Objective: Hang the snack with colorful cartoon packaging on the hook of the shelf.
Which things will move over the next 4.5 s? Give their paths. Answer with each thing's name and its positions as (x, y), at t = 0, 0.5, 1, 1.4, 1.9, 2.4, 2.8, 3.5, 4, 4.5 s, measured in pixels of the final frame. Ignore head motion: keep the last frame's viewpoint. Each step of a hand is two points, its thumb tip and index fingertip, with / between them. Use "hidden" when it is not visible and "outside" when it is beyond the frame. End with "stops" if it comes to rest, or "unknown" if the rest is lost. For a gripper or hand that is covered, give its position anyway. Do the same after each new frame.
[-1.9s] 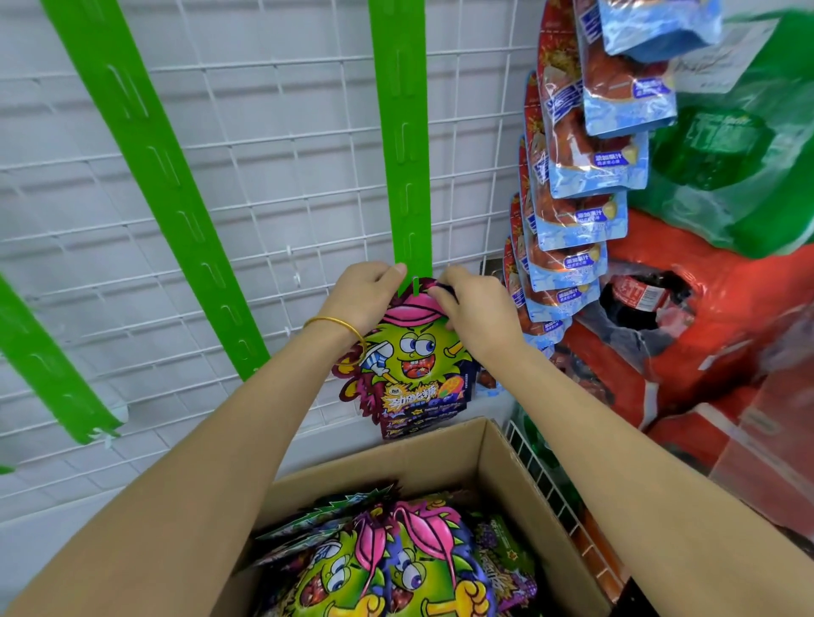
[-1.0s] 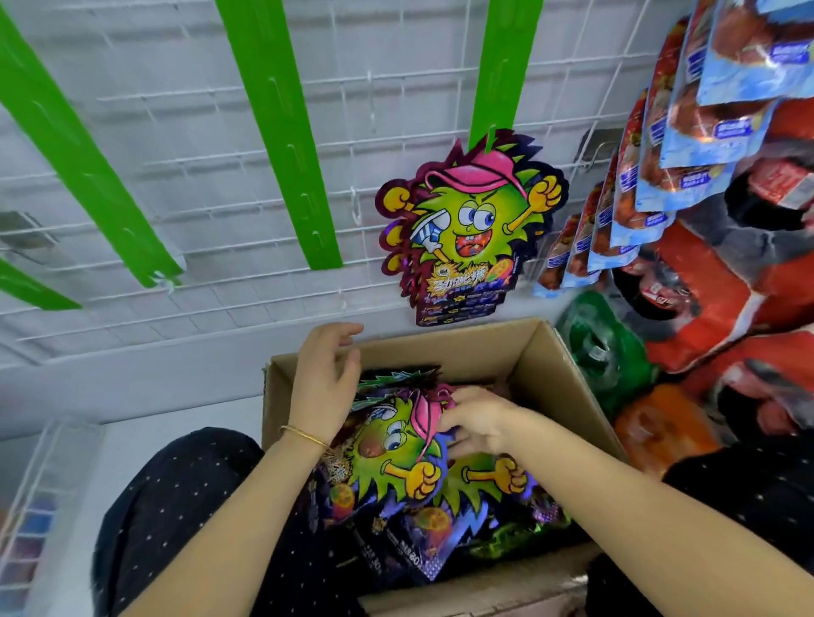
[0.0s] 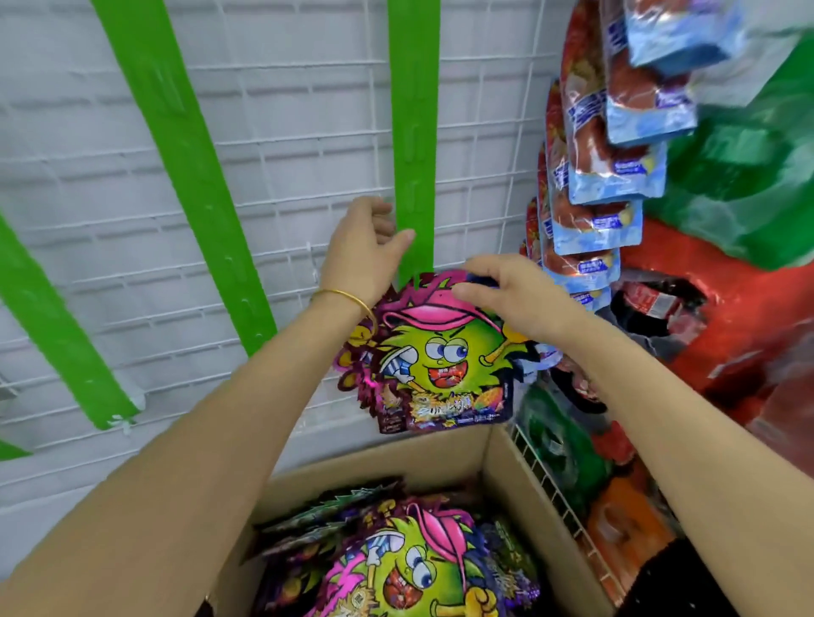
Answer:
green cartoon candy packet: (443, 356) (432, 308) (421, 323) (415, 326) (412, 320) (412, 320) (412, 320) hidden hidden hidden
green cartoon candy packet: (411, 579) (411, 579) (411, 579) (411, 579) (401, 587) (392, 601) (416, 556) (441, 291) (434, 272) (432, 284)
left hand: (411, 229)/(389, 207) (423, 201)/(412, 229) (415, 245)/(414, 222) (367, 300)/(371, 252) (301, 483)/(311, 451) (387, 507)/(383, 458) (420, 464)/(412, 463) (414, 156)/(413, 172) (414, 149)/(419, 175) (395, 210)/(403, 182)
right hand: (449, 288)/(458, 298) (436, 218)/(449, 223) (437, 257)/(448, 247) (456, 271)/(470, 240) (427, 513)/(445, 495) (440, 529)/(436, 520) (447, 457)/(444, 467) (446, 200)/(448, 194) (438, 177)/(443, 169) (437, 192)/(442, 184)

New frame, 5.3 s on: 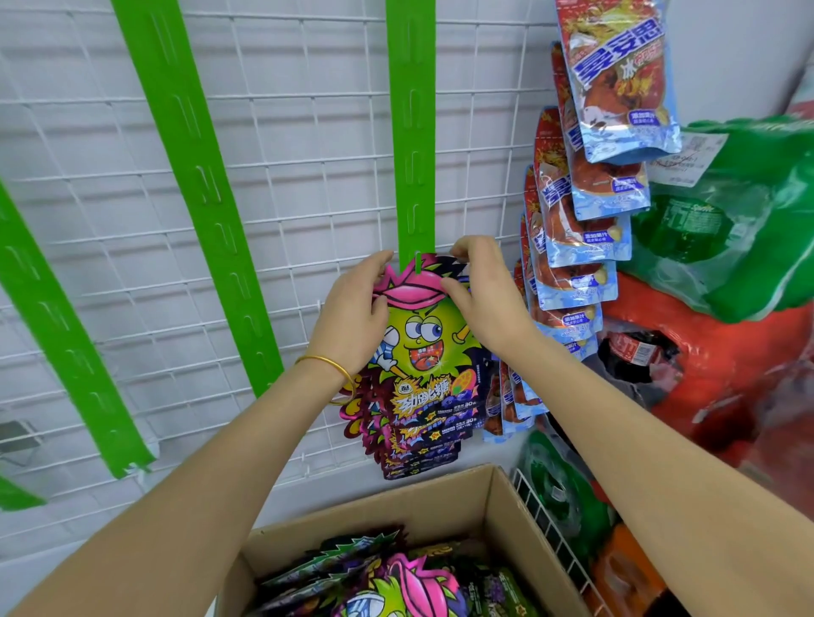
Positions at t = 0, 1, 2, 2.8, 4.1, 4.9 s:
green cartoon candy packet: hidden hidden (493, 515) (457, 437) (426, 297) (419, 306)
left hand: (374, 295)/(391, 249) (267, 517)/(280, 486) (424, 468)/(410, 407) (447, 382)/(452, 383) (409, 172)/(418, 188) (328, 410)/(346, 369)
right hand: (443, 277)/(453, 253) (347, 534)/(342, 527) (513, 470)/(506, 455) (465, 381)/(462, 369) (436, 200)/(448, 200) (465, 398)/(453, 386)

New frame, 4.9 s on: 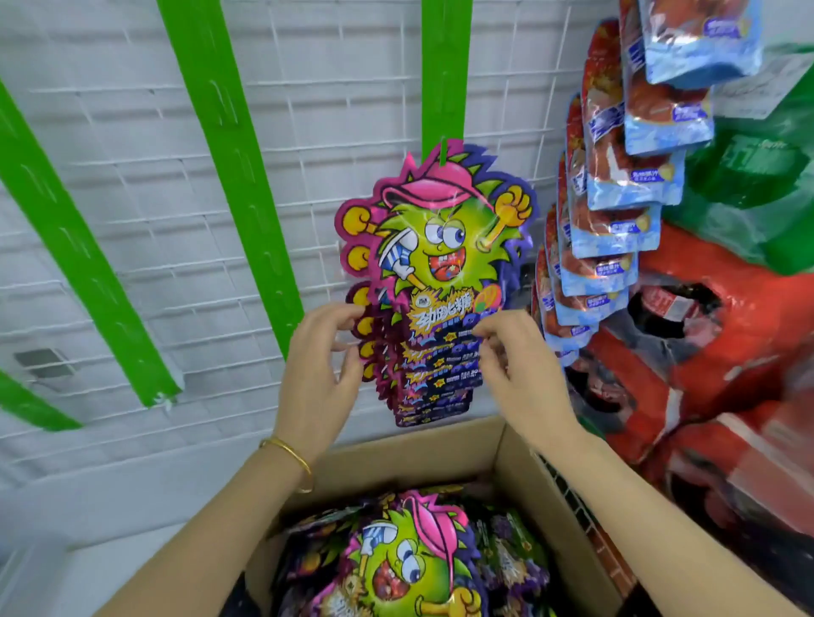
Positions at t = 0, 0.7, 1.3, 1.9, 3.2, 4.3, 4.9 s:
green cartoon candy packet: (399, 571) (402, 567) (452, 451) (456, 204) (444, 204) (455, 211) (455, 211)
left hand: (350, 349)/(368, 308) (345, 482)/(352, 451) (446, 385)/(440, 386) (443, 26)/(434, 27) (438, 22)/(440, 52) (290, 487)/(303, 450) (297, 480)/(308, 459)
right hand: (488, 343)/(477, 331) (445, 513)/(441, 513) (484, 379)/(483, 384) (477, 81)/(477, 74) (468, 75)/(477, 62) (397, 504)/(398, 476) (383, 460)/(399, 480)

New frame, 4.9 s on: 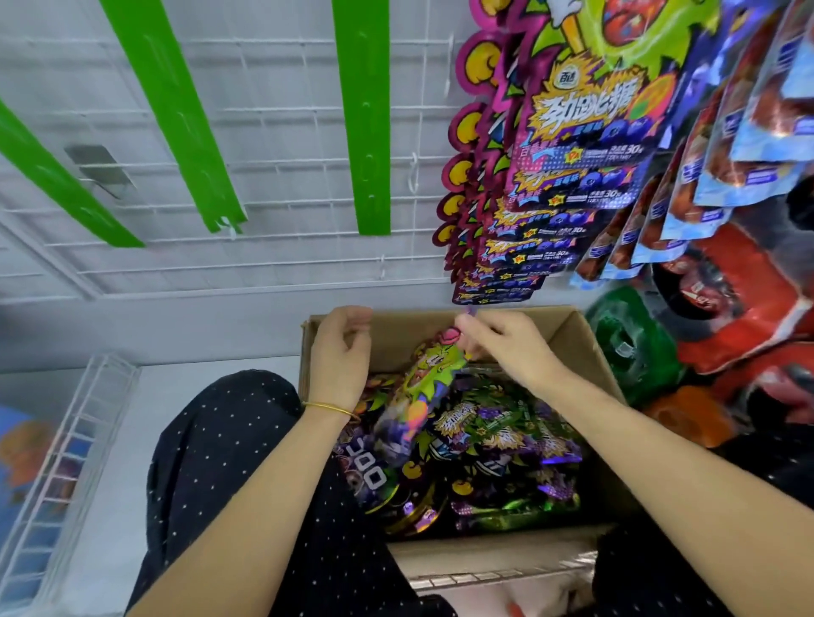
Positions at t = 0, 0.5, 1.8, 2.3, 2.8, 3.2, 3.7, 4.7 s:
green cartoon candy packet: (420, 388) (517, 330) outside outside outside stops
left hand: (360, 331)/(373, 313) (481, 277)/(469, 218) outside outside (422, 211)/(442, 169) (377, 340)/(386, 314) (359, 334)/(364, 316) (516, 254)/(498, 188)
right hand: (452, 325)/(465, 347) (580, 292)/(579, 235) outside outside (581, 206)/(570, 182) (499, 383)/(502, 374) (454, 388)/(442, 387) (661, 271)/(682, 217)

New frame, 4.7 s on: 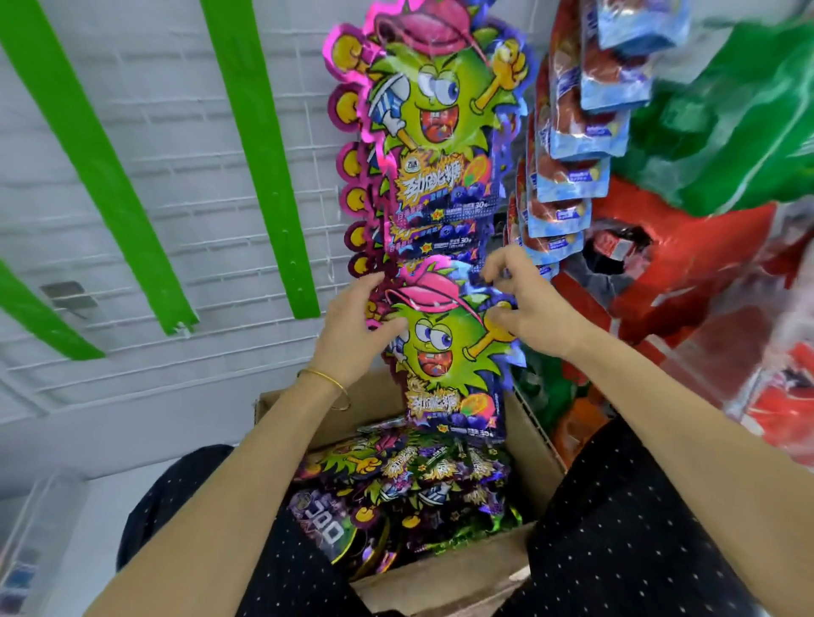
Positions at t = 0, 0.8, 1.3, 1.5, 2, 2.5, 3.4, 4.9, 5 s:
green cartoon candy packet: (441, 349) (452, 233) (439, 69) (439, 56) (444, 94) (450, 50) (445, 75) stops
left hand: (402, 317)/(384, 274) (430, 102)/(429, 91) outside outside outside outside (340, 155)/(346, 130) (402, 340)/(386, 288) (410, 326)/(391, 271)
right hand: (495, 314)/(487, 281) (485, 118)/(488, 120) outside outside outside outside (440, 153)/(433, 138) (447, 325)/(424, 273) (461, 306)/(442, 254)

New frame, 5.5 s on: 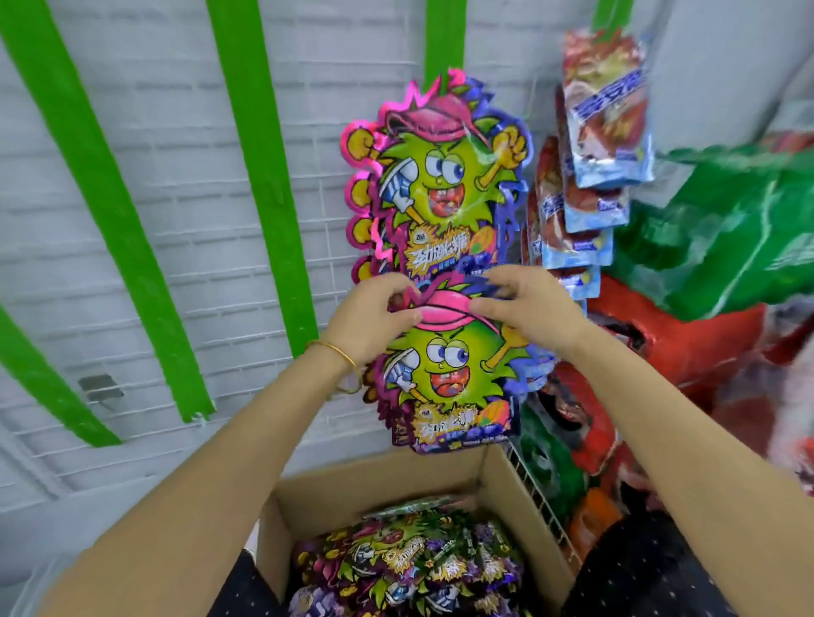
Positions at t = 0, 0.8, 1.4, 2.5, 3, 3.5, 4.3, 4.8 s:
green cartoon candy packet: (446, 368) (458, 121) (458, 106) hidden hidden hidden (441, 139) hidden
green cartoon candy packet: hidden hidden hidden hidden (419, 510) (418, 519) (401, 397) (451, 136)
left hand: (423, 312)/(417, 307) outside outside (337, 490)/(353, 464) (333, 489)/(341, 470) (357, 493)/(354, 468) (393, 361)/(397, 349) outside
right hand: (467, 300)/(467, 285) (475, 18)/(489, 24) outside (429, 500)/(431, 470) (458, 503)/(457, 493) (463, 500)/(466, 475) (434, 353)/(427, 343) (477, 18)/(481, 35)

